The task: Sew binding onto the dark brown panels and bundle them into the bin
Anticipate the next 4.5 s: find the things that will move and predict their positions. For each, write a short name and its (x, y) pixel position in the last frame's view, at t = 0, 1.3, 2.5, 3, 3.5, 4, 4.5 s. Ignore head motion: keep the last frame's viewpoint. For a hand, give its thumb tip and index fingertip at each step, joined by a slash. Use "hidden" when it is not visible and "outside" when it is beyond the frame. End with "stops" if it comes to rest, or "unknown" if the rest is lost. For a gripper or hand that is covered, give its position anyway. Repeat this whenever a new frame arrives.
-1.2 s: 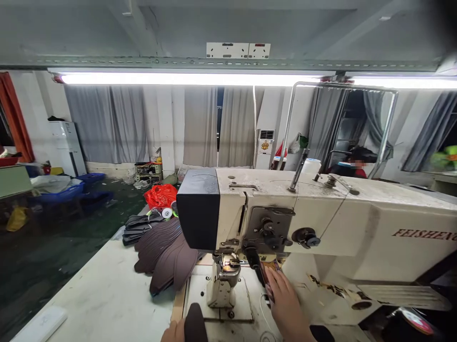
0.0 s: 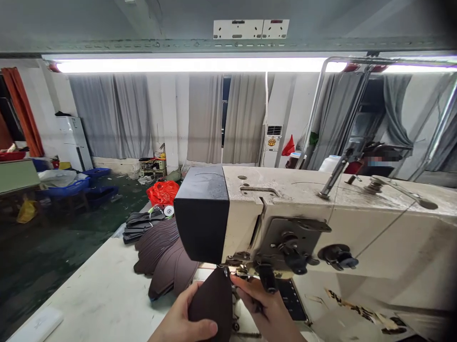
dark brown fabric panel: (213, 306) (219, 296) (180, 291) (206, 306) (221, 305) (213, 302) (214, 297)
left hand: (217, 325)/(215, 292) (225, 285)/(216, 268) (222, 287)/(219, 300) (220, 300)/(217, 283) (228, 304)/(221, 279) (218, 307)/(214, 272) (220, 294)/(211, 270)

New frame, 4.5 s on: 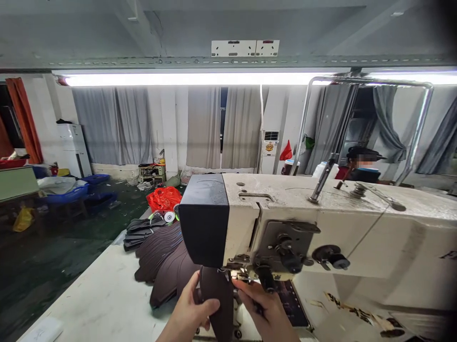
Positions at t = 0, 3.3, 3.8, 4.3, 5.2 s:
stack of brown panels with blue edges: (164, 261) (169, 257) (156, 267) (119, 335) outside
left hand: (222, 297)/(213, 275) (161, 235)/(155, 233) (163, 252)/(159, 245) (140, 311)/(124, 277) (147, 340)/(126, 300)

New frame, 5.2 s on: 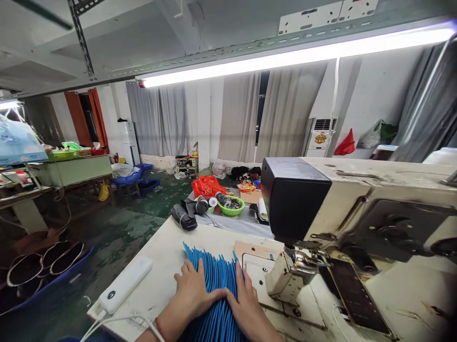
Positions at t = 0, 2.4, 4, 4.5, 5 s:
stack of brown panels with blue edges: (211, 294) (194, 324) (194, 294) (194, 287) (212, 287)
white elastic tie cord: hidden hidden outside outside (321, 338)
left hand: (220, 291)/(196, 259) (222, 297)/(204, 263) (218, 264)/(206, 255) (221, 266)/(208, 263) (236, 278)/(226, 281)

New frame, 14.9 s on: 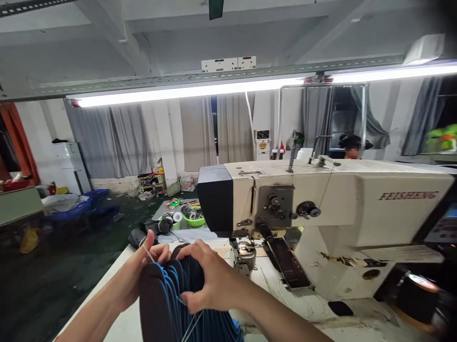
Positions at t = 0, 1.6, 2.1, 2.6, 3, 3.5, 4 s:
stack of brown panels with blue edges: (182, 302) (189, 307) (159, 311) (178, 322) (185, 325) (167, 336) outside
white elastic tie cord: (179, 300) (173, 314) (154, 305) (181, 303) (195, 307) (170, 299) (165, 298)
right hand: (187, 309)/(179, 263) (183, 289)/(178, 254) (195, 298)/(203, 248) (208, 323)/(214, 291) (216, 300)/(213, 292) (192, 288)/(189, 293) (181, 304)/(185, 309)

